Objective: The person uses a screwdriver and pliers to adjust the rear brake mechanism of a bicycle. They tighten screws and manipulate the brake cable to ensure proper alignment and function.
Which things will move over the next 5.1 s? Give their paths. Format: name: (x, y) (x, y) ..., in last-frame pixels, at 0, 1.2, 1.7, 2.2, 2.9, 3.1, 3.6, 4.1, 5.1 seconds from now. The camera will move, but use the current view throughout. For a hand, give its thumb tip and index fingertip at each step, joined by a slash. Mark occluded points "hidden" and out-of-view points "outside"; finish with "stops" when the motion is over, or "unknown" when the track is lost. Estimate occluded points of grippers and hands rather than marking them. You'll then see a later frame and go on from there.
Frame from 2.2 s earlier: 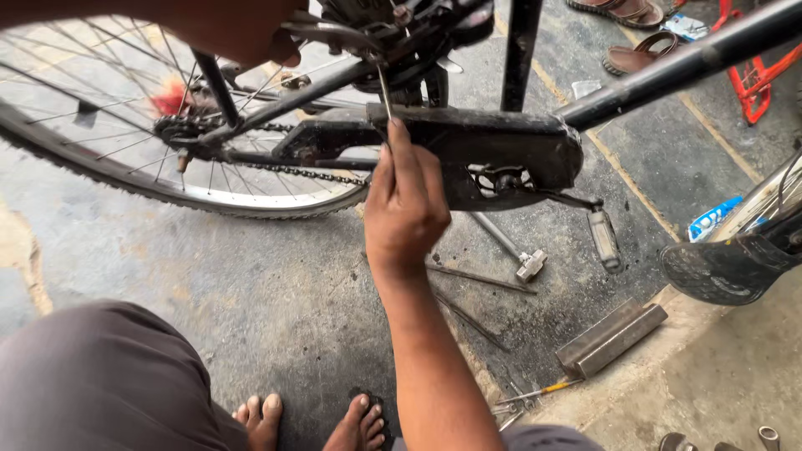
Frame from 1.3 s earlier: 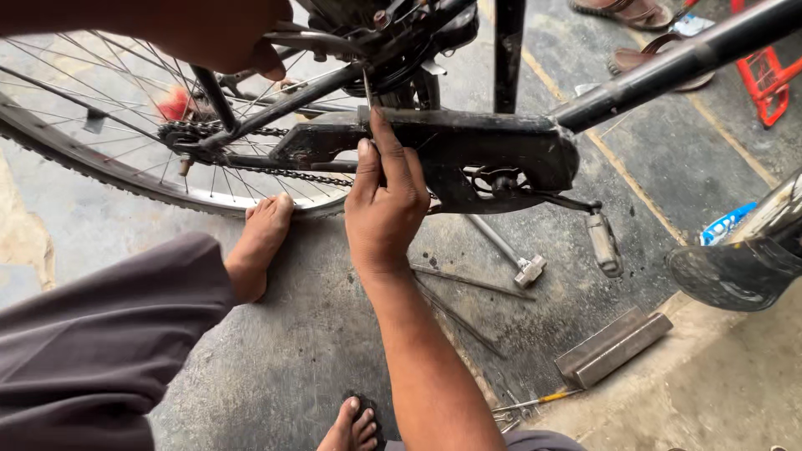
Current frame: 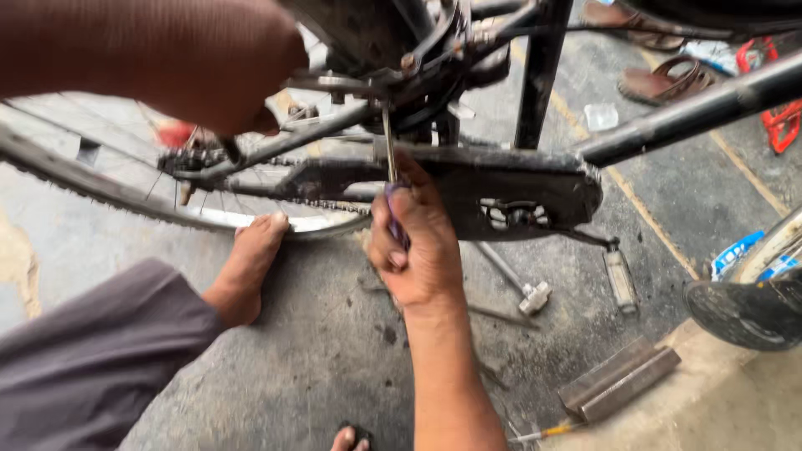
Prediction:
purple-handled screwdriver: (393, 182) (385, 133) (378, 116) (357, 130) (374, 153) (372, 155) (370, 151) (374, 147) (391, 147)
silver slip-joint pliers: (332, 84) (326, 73) (331, 66) (335, 54) (325, 53) (322, 57) (321, 58) (321, 58) (276, 186)
left hand: (277, 222)/(281, 227) (281, 221)/(292, 210) (281, 194)/(292, 204) (270, 193)/(276, 199) (272, 245)/(274, 220) (260, 260)/(273, 203) (269, 204)/(277, 210) (269, 234)/(278, 203) (253, 204)/(227, 190)
right hand: (400, 193)/(395, 157) (379, 156)/(389, 132) (370, 146)/(380, 121) (361, 121)/(354, 97) (370, 169)/(378, 146) (367, 173)/(377, 146) (362, 165)/(371, 135) (360, 159)/(377, 130) (382, 167)/(394, 153)

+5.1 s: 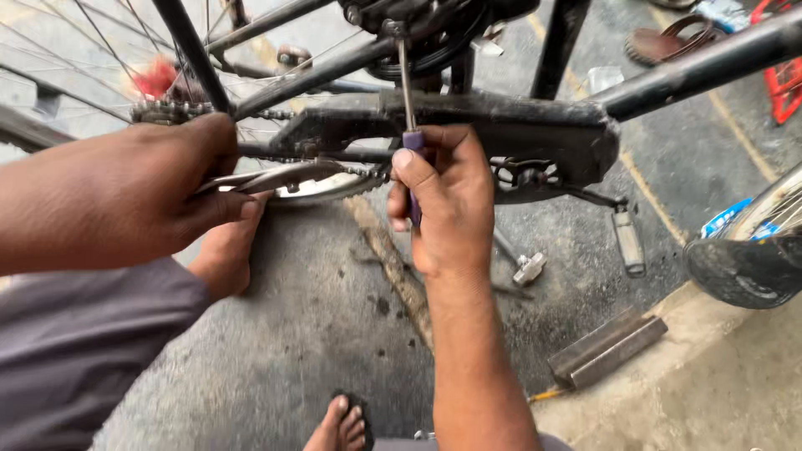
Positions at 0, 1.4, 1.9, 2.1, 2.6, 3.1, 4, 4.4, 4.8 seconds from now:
purple-handled screwdriver: (411, 133) (418, 148) (420, 144) (424, 147) (420, 148) (432, 146) (422, 145) (426, 136) (419, 140)
silver slip-joint pliers: (278, 178) (328, 52) (303, 54) (310, 36) (309, 37) (313, 29) (321, 19) (320, 10) (326, 15)
left hand: (255, 201)/(221, 183) (286, 92)/(233, 92) (278, 192)/(282, 198) (282, 190)/(282, 193) (284, 192)/(279, 195) (280, 193)/(276, 197) (277, 196)/(280, 202) (286, 207)/(273, 196) (280, 189)/(277, 192)
right hand: (402, 157)/(414, 140) (411, 165)/(424, 147) (413, 162)/(425, 142) (417, 164)/(428, 144) (413, 166)/(421, 148) (424, 157)/(437, 132) (415, 161)/(430, 130) (417, 154)/(435, 126) (409, 155)/(424, 130)

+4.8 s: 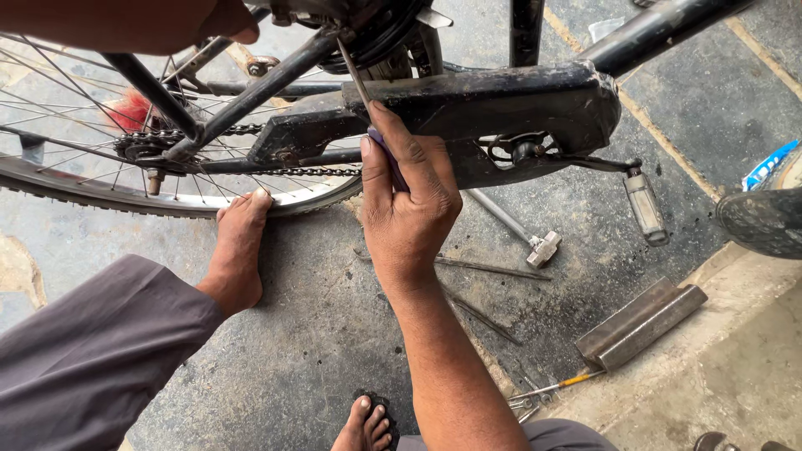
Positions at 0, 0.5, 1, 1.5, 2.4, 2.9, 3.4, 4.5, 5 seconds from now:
purple-handled screwdriver: (373, 124) (376, 123) (375, 126) (371, 124) (358, 114) (373, 122) (372, 122) (369, 126) (364, 126)
left hand: (262, 197)/(265, 201) (263, 195)/(264, 200) (261, 197)/(264, 202) (259, 201)/(267, 207) (272, 210)/(266, 207) (257, 196)/(275, 204) (255, 196)/(270, 203) (253, 198)/(270, 206) (267, 222)/(265, 202)
right hand: (366, 142)/(376, 112) (368, 139)/(378, 106) (365, 142)/(375, 110) (365, 142)/(376, 110) (356, 143)/(358, 113) (380, 138)/(375, 108) (391, 129)/(374, 105) (388, 138)/(375, 110) (370, 144)/(369, 117)

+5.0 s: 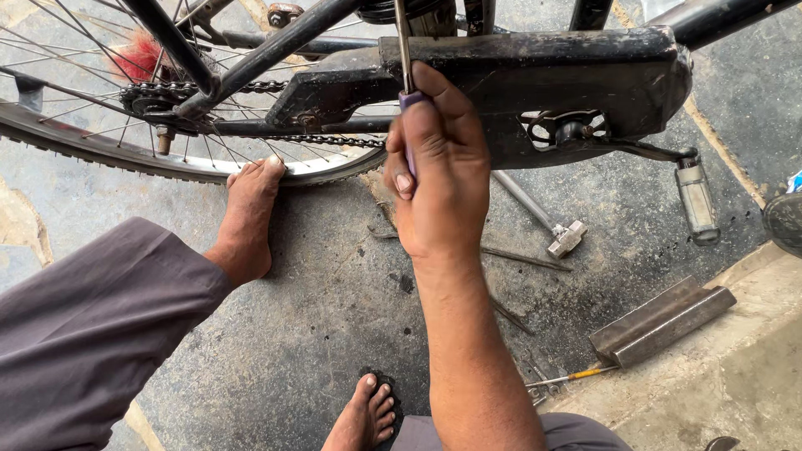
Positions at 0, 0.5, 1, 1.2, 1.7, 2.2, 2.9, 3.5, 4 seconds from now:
purple-handled screwdriver: (409, 93) (416, 89) (411, 84) (404, 80) (408, 81) (406, 84) (424, 74) (414, 76) (403, 81)
silver slip-joint pliers: hidden hidden hidden hidden outside outside outside (322, 292) (322, 292)
left hand: (284, 193)/(282, 171) (271, 178)/(279, 170) (272, 168)/(286, 169) (271, 165)/(283, 168) (287, 179)/(288, 184) (287, 181)/(284, 185) (265, 162)/(281, 174) (361, 19)/outside outside
right hand: (415, 115)/(414, 83) (401, 108)/(418, 79) (397, 104)/(414, 65) (393, 97)/(411, 64) (418, 96)/(403, 52) (408, 97)/(397, 71) (413, 102)/(431, 60) (406, 102)/(424, 60) (397, 101)/(414, 64)

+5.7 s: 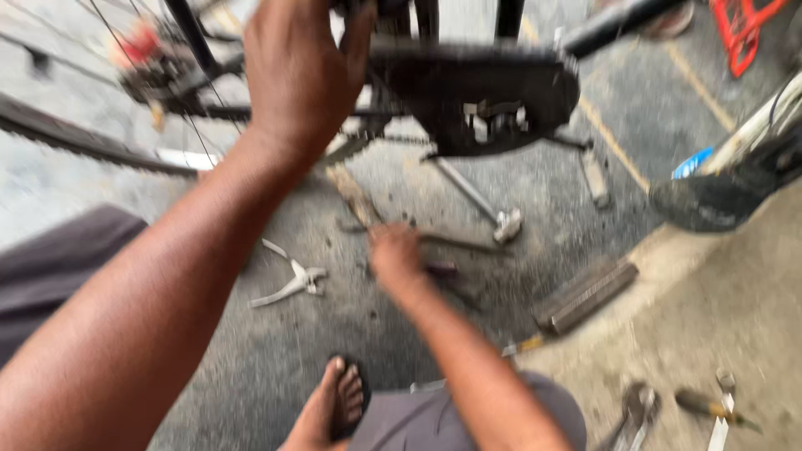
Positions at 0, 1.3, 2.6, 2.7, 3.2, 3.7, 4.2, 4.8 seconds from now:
purple-handled screwdriver: (432, 269) (409, 235) stops
silver slip-joint pliers: (297, 281) (462, 142) outside outside (466, 1) (454, 18) (438, 22) (430, 26)
left hand: (366, 3)/outside outside outside outside outside outside outside outside
right hand: (370, 260)/(370, 255) (451, 162)/(447, 154) outside/(462, 6) outside/(478, 10) (450, 17)/(513, 30) (439, 30)/(485, 50) (433, 26)/(478, 53) (435, 27)/(474, 51)

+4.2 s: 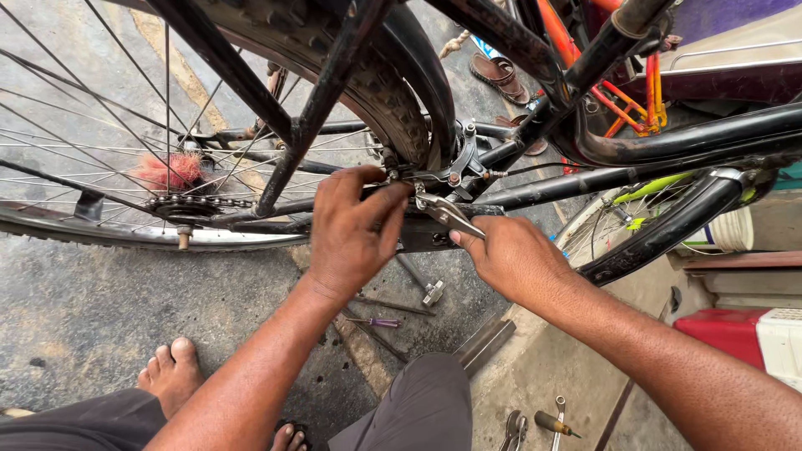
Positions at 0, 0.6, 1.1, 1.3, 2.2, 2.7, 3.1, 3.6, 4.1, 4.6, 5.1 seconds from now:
silver slip-joint pliers: (450, 217) (446, 216) (435, 228) (437, 237) (410, 243) (412, 231) (393, 238) (410, 246) (361, 324) (342, 322) (348, 330)
left hand: (403, 201)/(404, 184) (373, 199)/(378, 190) (395, 224)/(388, 204) (413, 238)/(402, 206) (406, 205)/(385, 205) (408, 197)/(388, 215) (402, 201)/(387, 210) (395, 201)/(379, 194) (416, 202)/(405, 192) (411, 192)/(400, 190) (390, 194)/(382, 198)
right hand: (457, 234)/(476, 248) (458, 236)/(474, 246) (445, 252)/(452, 260) (442, 262)/(435, 264) (414, 257)/(387, 259) (410, 243)/(387, 256) (383, 247)/(354, 243) (414, 272)/(376, 262) (363, 339)/(354, 333) (349, 346)/(352, 342) (347, 341)/(345, 342)

